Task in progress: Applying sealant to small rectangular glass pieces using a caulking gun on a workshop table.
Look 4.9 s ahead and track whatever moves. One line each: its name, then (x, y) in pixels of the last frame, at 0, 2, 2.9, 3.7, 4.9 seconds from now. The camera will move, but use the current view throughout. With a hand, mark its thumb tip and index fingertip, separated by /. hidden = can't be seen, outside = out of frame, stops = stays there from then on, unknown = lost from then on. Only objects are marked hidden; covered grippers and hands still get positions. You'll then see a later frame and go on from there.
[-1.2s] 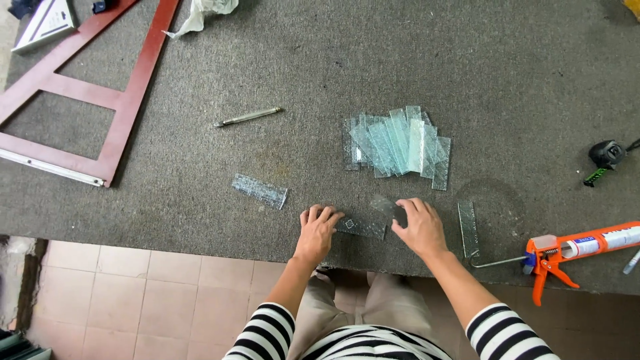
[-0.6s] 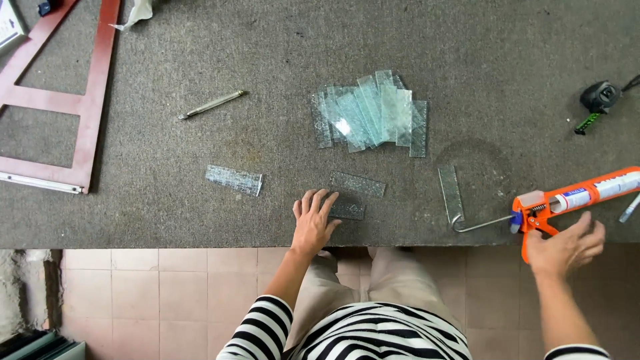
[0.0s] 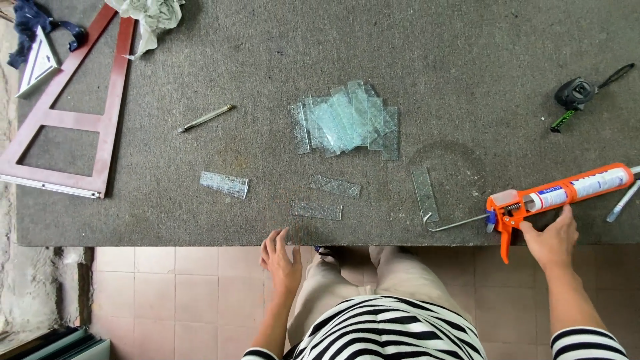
orange caulking gun: (548, 198) hidden (361, 280) (354, 280) (392, 295)
left hand: (295, 248)/(289, 231) (289, 192)/(290, 176) (284, 216)/(282, 201) stops

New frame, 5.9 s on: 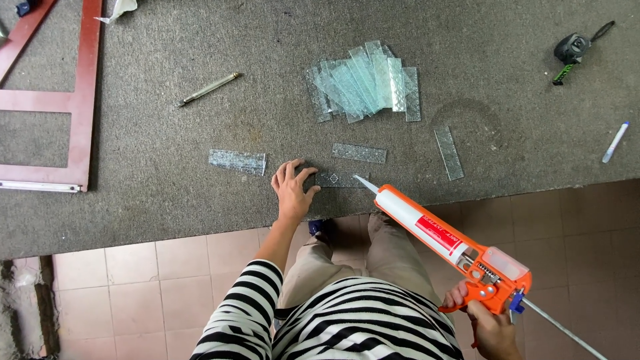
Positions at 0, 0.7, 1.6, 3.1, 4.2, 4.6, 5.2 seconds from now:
orange caulking gun: (455, 248) (579, 231) (572, 126) (466, 130) stops
patterned glass strip: (359, 153) (359, 153) (364, 153) (339, 154) (341, 161) stops
left hand: (317, 187)/(315, 172) (318, 187)/(315, 171) (350, 156)/(350, 139) (310, 188)/(304, 181) (313, 183)/(308, 179) (313, 169)/(308, 168) (309, 164)/(308, 165)
right hand: (464, 301)/(461, 298) (614, 335)/(572, 278) (531, 175)/(572, 150) (349, 146)/(346, 149) (347, 148)/(345, 152) (346, 146)/(345, 148) (347, 155)/(345, 158)

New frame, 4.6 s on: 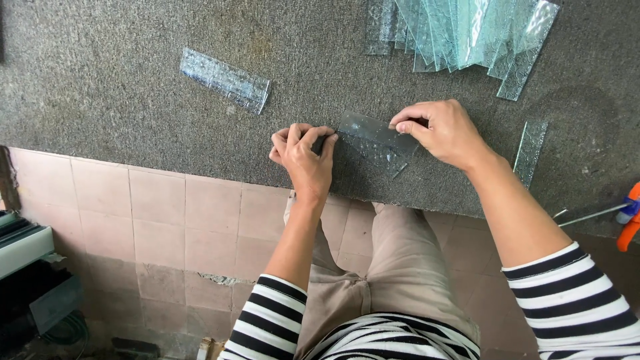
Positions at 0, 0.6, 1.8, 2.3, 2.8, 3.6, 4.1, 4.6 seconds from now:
right hand: (397, 123)/(393, 125) (393, 139)/(389, 141) (395, 136)/(389, 137) (393, 138)/(388, 140) (393, 140)/(389, 142) (390, 141)/(385, 140) stops

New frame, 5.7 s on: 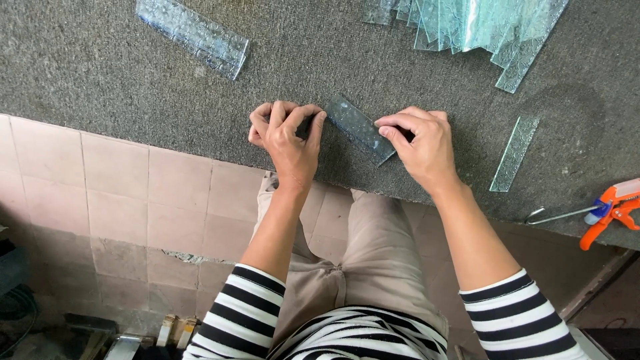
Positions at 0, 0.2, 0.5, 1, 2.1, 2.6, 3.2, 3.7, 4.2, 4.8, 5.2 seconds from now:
right hand: (380, 128)/(376, 125) (381, 127)/(378, 123) (380, 127)/(379, 123) (382, 127)/(380, 122) (379, 142)/(379, 131) (379, 142)/(378, 134) (395, 138)/(394, 122) (401, 145)/(401, 131) (390, 148)/(399, 126) (406, 151)/(410, 136) (409, 145)/(409, 136)

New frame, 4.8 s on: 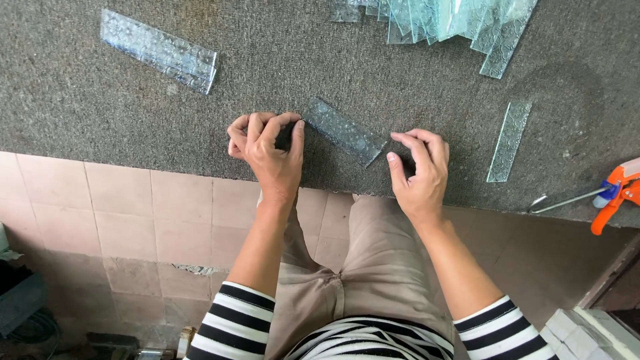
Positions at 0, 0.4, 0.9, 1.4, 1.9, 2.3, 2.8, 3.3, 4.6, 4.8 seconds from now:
patterned glass strip: (343, 134) (344, 134) (344, 135) (344, 135) (343, 135) (344, 134) (344, 136) (344, 136) (350, 150) (349, 149)
patterned glass strip: (345, 131) (346, 131) (346, 131) (346, 132) (345, 132) (346, 130) (346, 133) (346, 133) (352, 146) (351, 145)
left hand: (299, 119)/(298, 120) (304, 119)/(300, 121) (304, 118)/(300, 120) (303, 118)/(300, 120) (300, 118)/(300, 120) (300, 117)/(300, 119) (301, 117)/(299, 118) (296, 131)/(288, 119) (349, 189)/(348, 173) (350, 180)/(348, 167)
right hand: (391, 151)/(392, 136) (393, 144)/(392, 136) (392, 143)/(392, 136) (389, 148)/(393, 138) (388, 147)/(392, 138) (387, 147)/(392, 138) (389, 148)/(396, 136) (369, 172)/(396, 152) (370, 184)/(391, 172) (371, 187)/(392, 174)

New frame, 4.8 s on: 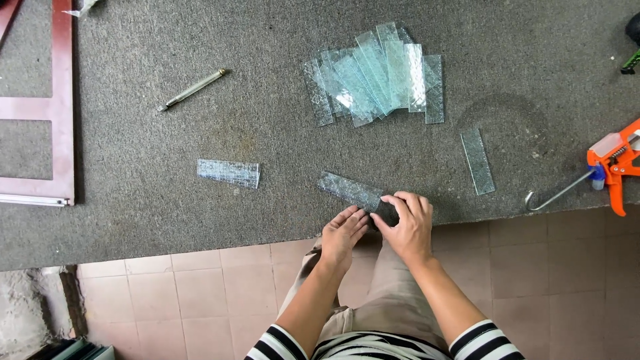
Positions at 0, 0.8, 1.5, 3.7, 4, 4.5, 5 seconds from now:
patterned glass strip: (350, 193) (329, 195) (217, 211) stops
patterned glass strip: (351, 190) (329, 193) (218, 209) stops
patterned glass strip: (317, 94) (317, 94) (317, 94) (317, 94) (317, 94) (320, 99) (381, 159)
clear greenish glass strip: (477, 161) (477, 161) (477, 161) (477, 161) (477, 161) (477, 161) (490, 159)
left hand: (358, 215)/(357, 208) (339, 210)/(339, 209) (230, 221)/(229, 222) (363, 126)/(357, 131) (342, 98)/(316, 102) (327, 114)/(320, 114) (403, 182)/(386, 178)
right hand: (373, 215)/(384, 201) (373, 228)/(383, 210) (381, 235)/(390, 214) unknown

